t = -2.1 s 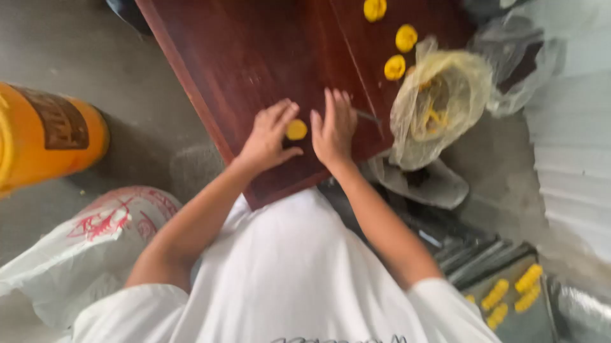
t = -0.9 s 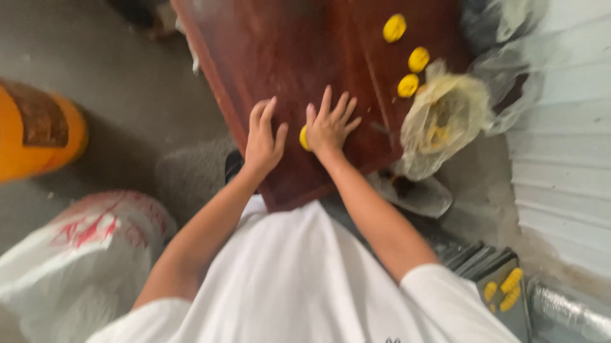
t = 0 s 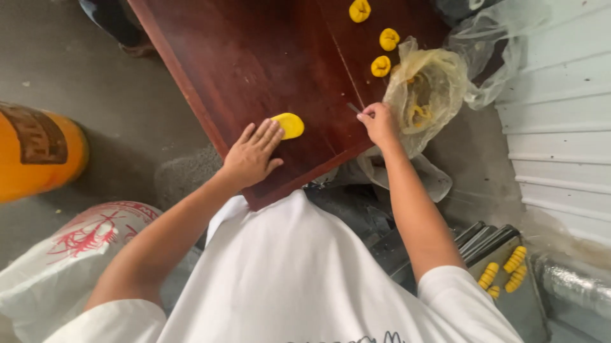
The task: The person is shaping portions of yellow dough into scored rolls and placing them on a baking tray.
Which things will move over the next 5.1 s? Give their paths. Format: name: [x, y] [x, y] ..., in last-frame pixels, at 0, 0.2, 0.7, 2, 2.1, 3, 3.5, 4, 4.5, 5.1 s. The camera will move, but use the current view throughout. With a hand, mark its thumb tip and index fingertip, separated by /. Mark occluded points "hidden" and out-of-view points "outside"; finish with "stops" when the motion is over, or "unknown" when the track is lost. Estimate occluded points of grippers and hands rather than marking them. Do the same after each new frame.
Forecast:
yellow dough piece: [285, 126] [289, 127] [295, 127] [305, 128] [306, 129] [305, 129] [303, 130] [302, 125] [298, 129] [295, 130]
small metal blade: [355, 110] [358, 110] [350, 121] [315, 140] [311, 128] [303, 144] [331, 130] [356, 122] stops
left hand: [283, 162]/[282, 129] [284, 159]/[282, 125] [309, 164]/[306, 125] [296, 163]/[295, 135] [296, 163]/[295, 135] [291, 156]/[286, 129] [286, 131]/[283, 111] [289, 124]/[290, 118] [287, 125]/[290, 107] [290, 153]/[293, 116]
right hand: [361, 115]/[368, 111] [362, 118]/[369, 117] [353, 129]/[357, 125] [315, 150]/[313, 137] [311, 142]/[311, 131] [303, 154]/[301, 140] [334, 140]/[331, 129] [311, 123]/[309, 114] [309, 121]/[299, 105] [298, 152]/[299, 118]

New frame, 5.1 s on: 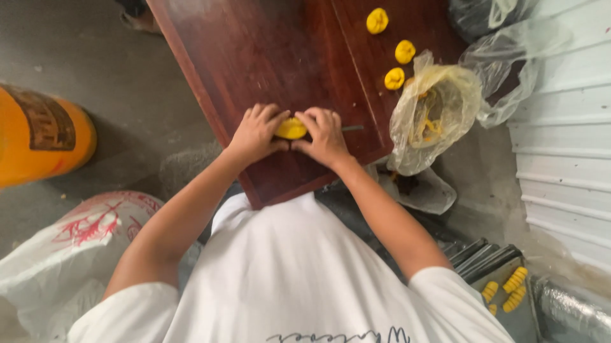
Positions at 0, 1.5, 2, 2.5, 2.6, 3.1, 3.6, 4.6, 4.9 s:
yellow dough piece: [291, 129] [300, 141] [300, 148] [319, 157] [340, 164] [502, 279] [495, 273] [495, 288] [495, 293]
yellow dough piece: [377, 21] [377, 21] [377, 21] [377, 21] [377, 21] [377, 21] [377, 21] [377, 21] [410, 27]
left hand: [285, 151]/[290, 114] [292, 147]/[292, 129] [290, 159]/[293, 142] [280, 143]/[284, 123] [277, 134]/[278, 119] [262, 137]/[264, 125] [279, 125]/[275, 113] [338, 91]/[344, 73] [392, 41]/[414, 12]
right hand: [294, 151]/[297, 117] [296, 150]/[300, 130] [298, 157]/[301, 141] [293, 163]/[298, 151] [308, 168]/[311, 156] [489, 277]/[490, 276] [468, 278]/[480, 276] [494, 291]/[507, 295] [436, 270]/[439, 269]

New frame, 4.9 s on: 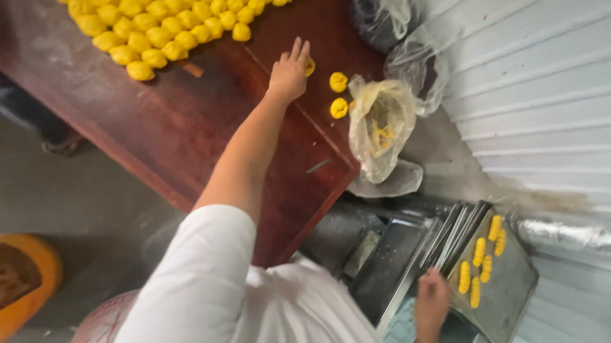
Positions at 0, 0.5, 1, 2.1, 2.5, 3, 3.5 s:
yellow dough piece: [307, 66] [276, 169] [268, 209] [276, 204] [275, 203] [288, 228] [290, 222]
left hand: [300, 76]/[309, 43] [273, 171]/[274, 161] [266, 212]/[264, 206] [255, 217]/[257, 206] [247, 210]/[240, 197] [266, 228]/[267, 213] [265, 228]/[259, 212]
right hand: [424, 278]/[427, 275] [325, 195]/[323, 187] [275, 205]/[273, 200] [298, 182]/[289, 164] [271, 168]/[269, 147] [272, 190]/[274, 183] [273, 192]/[266, 172]

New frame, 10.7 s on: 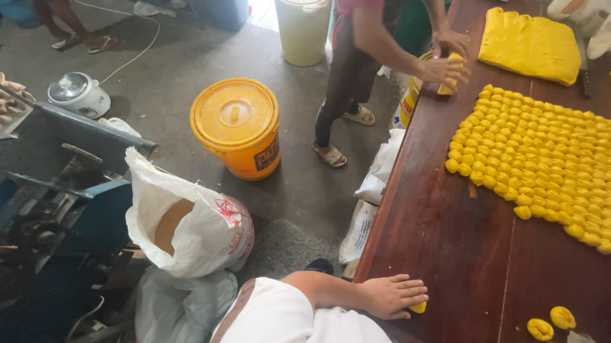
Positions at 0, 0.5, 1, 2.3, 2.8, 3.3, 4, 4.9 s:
yellow dough piece: [417, 304] [419, 305] [413, 297] [421, 299] [419, 296] [421, 303] [424, 277] [429, 283]
small metal blade: hidden hidden hidden outside outside outside [437, 293] [436, 290]
left hand: [408, 318]/[426, 297] [410, 318]/[428, 298] [407, 337]/[426, 325] [415, 336]/[437, 319] [413, 336]/[433, 314] outside/[425, 322] [401, 291]/[419, 273] [407, 291]/[423, 273]

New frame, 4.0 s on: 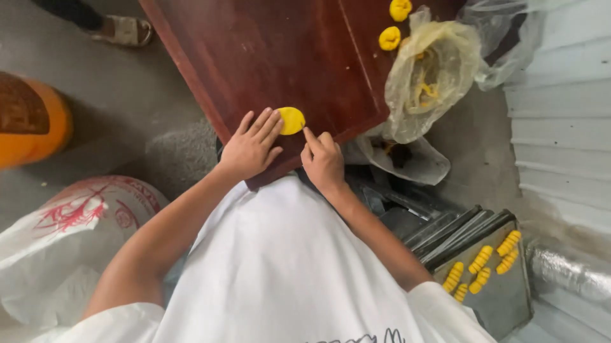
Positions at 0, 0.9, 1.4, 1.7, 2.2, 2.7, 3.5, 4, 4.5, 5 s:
yellow dough piece: [288, 121] [295, 123] [297, 123] [298, 122] [293, 127] [303, 136] [295, 131] [296, 133] [292, 133] [294, 128]
small metal blade: [304, 128] [301, 125] [298, 135] [292, 130] hidden hidden hidden [352, 129] stops
left hand: [281, 152]/[281, 121] [284, 148]/[283, 118] [283, 143]/[281, 115] [283, 142]/[280, 113] [281, 139]/[276, 112] [294, 138]/[290, 129] [282, 141]/[280, 137] [292, 130]/[288, 124] [289, 129]/[288, 127] [292, 137]/[289, 121]
right hand: [309, 147]/[306, 131] [302, 143]/[301, 127] [299, 150]/[298, 134] [293, 147]/[293, 129] [313, 151]/[306, 137] [309, 134]/[312, 119] [311, 139]/[306, 131] [298, 129]/[302, 120] [297, 131]/[300, 126] [298, 136]/[300, 122]

